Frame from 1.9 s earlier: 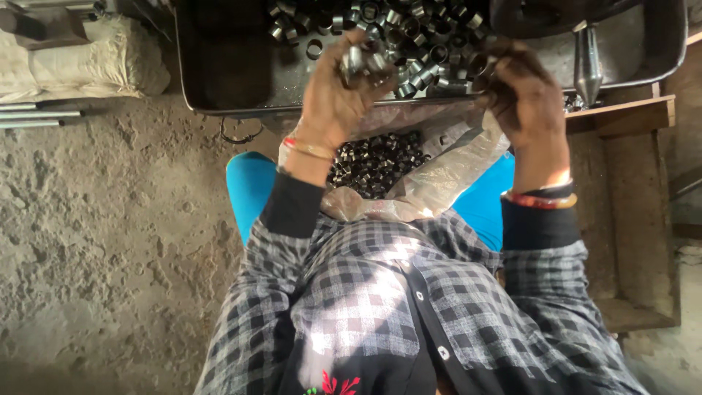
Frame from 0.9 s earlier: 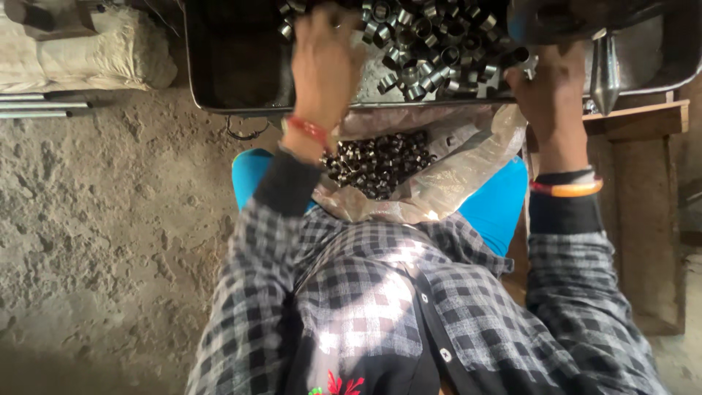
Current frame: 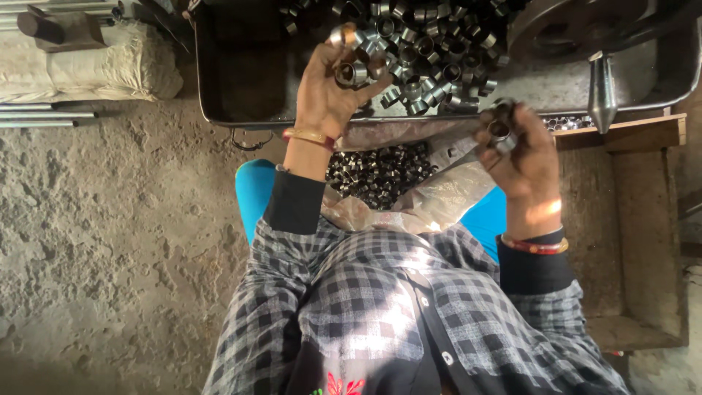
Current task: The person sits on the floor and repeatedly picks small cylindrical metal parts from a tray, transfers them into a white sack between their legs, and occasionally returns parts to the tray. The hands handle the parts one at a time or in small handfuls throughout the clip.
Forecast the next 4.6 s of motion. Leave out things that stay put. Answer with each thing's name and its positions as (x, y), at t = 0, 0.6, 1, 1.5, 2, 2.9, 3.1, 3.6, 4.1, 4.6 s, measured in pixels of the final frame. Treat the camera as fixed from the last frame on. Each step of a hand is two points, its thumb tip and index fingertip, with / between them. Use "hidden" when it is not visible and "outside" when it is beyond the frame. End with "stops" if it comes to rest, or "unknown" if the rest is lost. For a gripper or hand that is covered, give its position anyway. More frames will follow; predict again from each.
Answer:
handful of metal rings: (356, 57) (397, 134) (403, 169) hidden hidden hidden hidden hidden hidden hidden
handful of metal rings: (501, 125) (466, 180) (471, 193) (479, 201) (405, 191) hidden hidden hidden hidden hidden
handful of metal rings: hidden hidden hidden hidden hidden hidden hidden (390, 67) (389, 85) (387, 106)
left hand: (335, 48)/(346, 41) (381, 154)/(400, 107) (383, 186)/(412, 147) (366, 185)/(378, 168) (380, 165)/(403, 169) (385, 125)/(383, 121) (394, 101)/(363, 53) (387, 79)/(389, 64) (413, 101)/(413, 73) (370, 92)/(393, 73)
right hand: (525, 106)/(507, 108) (475, 161)/(465, 168) (480, 175)/(469, 180) (484, 183)/(477, 193) (424, 175)/(416, 169) (482, 171)/(461, 178) (469, 175)/(455, 179) (486, 171)/(482, 180) (523, 79)/(525, 63) (493, 94)/(497, 80)

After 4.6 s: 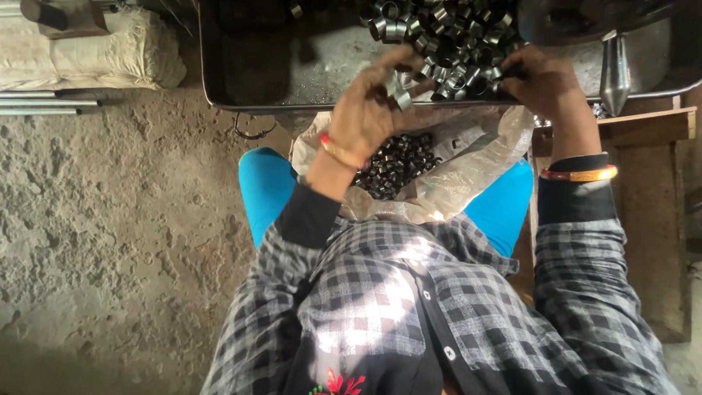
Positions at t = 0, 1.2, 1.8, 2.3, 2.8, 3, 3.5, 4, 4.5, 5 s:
handful of metal rings: hidden hidden (400, 40) (384, 46) (412, 131) (420, 153) hidden hidden hidden hidden
handful of metal rings: hidden hidden hidden (540, 56) (459, 98) (449, 132) hidden hidden hidden hidden
handful of metal rings: hidden hidden hidden hidden hidden hidden hidden (424, 54) (419, 134) (410, 152)
left hand: (383, 72)/(407, 53) (422, 110)/(427, 93) (398, 59)/(406, 34) (367, 30)/(381, 3) (400, 93)/(430, 89) (420, 132)/(429, 119) (413, 96)/(405, 53) (430, 68)/(431, 47) (401, 108)/(428, 109) (394, 127)/(411, 125)
right hand: (506, 81)/(511, 66) (523, 80)/(541, 41) (516, 89)/(526, 60) (565, 37)/(564, 28) (453, 105)/(456, 84) (439, 134)/(434, 117) (518, 84)/(525, 61) (518, 61)/(531, 40) (442, 124)/(446, 83) (466, 118)/(463, 97)

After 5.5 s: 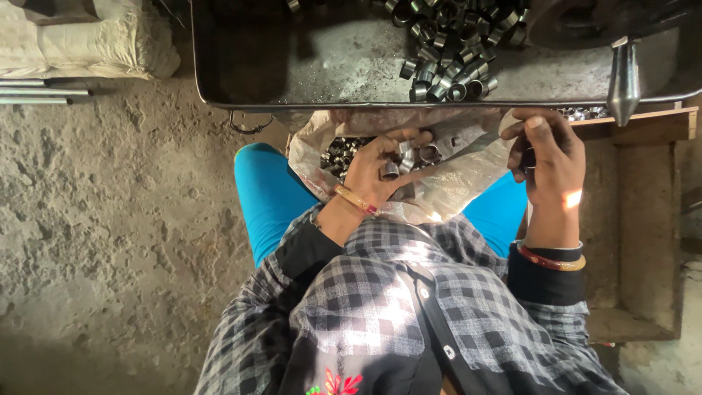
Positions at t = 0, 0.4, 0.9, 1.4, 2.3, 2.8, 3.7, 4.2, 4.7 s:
handful of metal rings: hidden hidden hidden (410, 35) (415, 118) (416, 140) (395, 151) hidden hidden
handful of metal rings: hidden hidden hidden hidden (458, 143) (460, 147) (480, 156) (434, 147) (392, 166)
left hand: (394, 148)/(416, 135) (426, 97)/(429, 84) (411, 81)/(427, 35) (418, 42)/(413, 15) (392, 112)/(431, 102) (397, 133)/(433, 135) (389, 150)/(389, 148) (388, 140)/(411, 137) (385, 151)/(402, 136)
right hand: (534, 118)/(521, 116) (518, 96)/(522, 73) (486, 87)/(484, 53) (543, 51)/(540, 41) (481, 105)/(443, 95) (463, 117)/(442, 115) (485, 125)/(468, 127) (454, 139)/(438, 116) (448, 87)/(470, 54)

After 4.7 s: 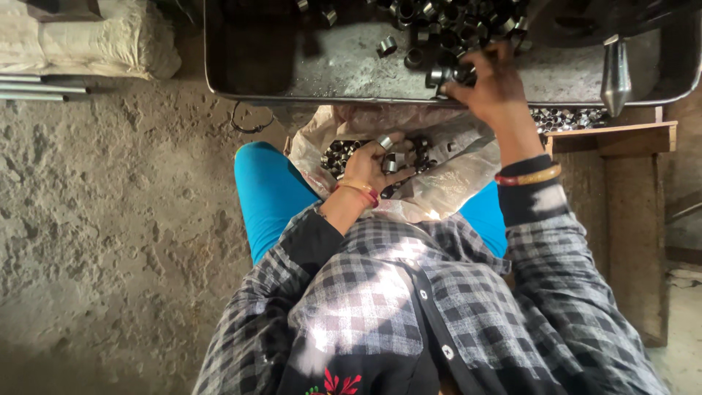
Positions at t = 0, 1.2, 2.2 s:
handful of metal rings: (461, 72) (466, 131) (456, 181)
left hand: (383, 147)/(400, 133) (404, 157)/(411, 142) (445, 81)/(438, 37)
right hand: (445, 86)/(466, 55) (470, 117)/(471, 112) (466, 154)/(438, 162)

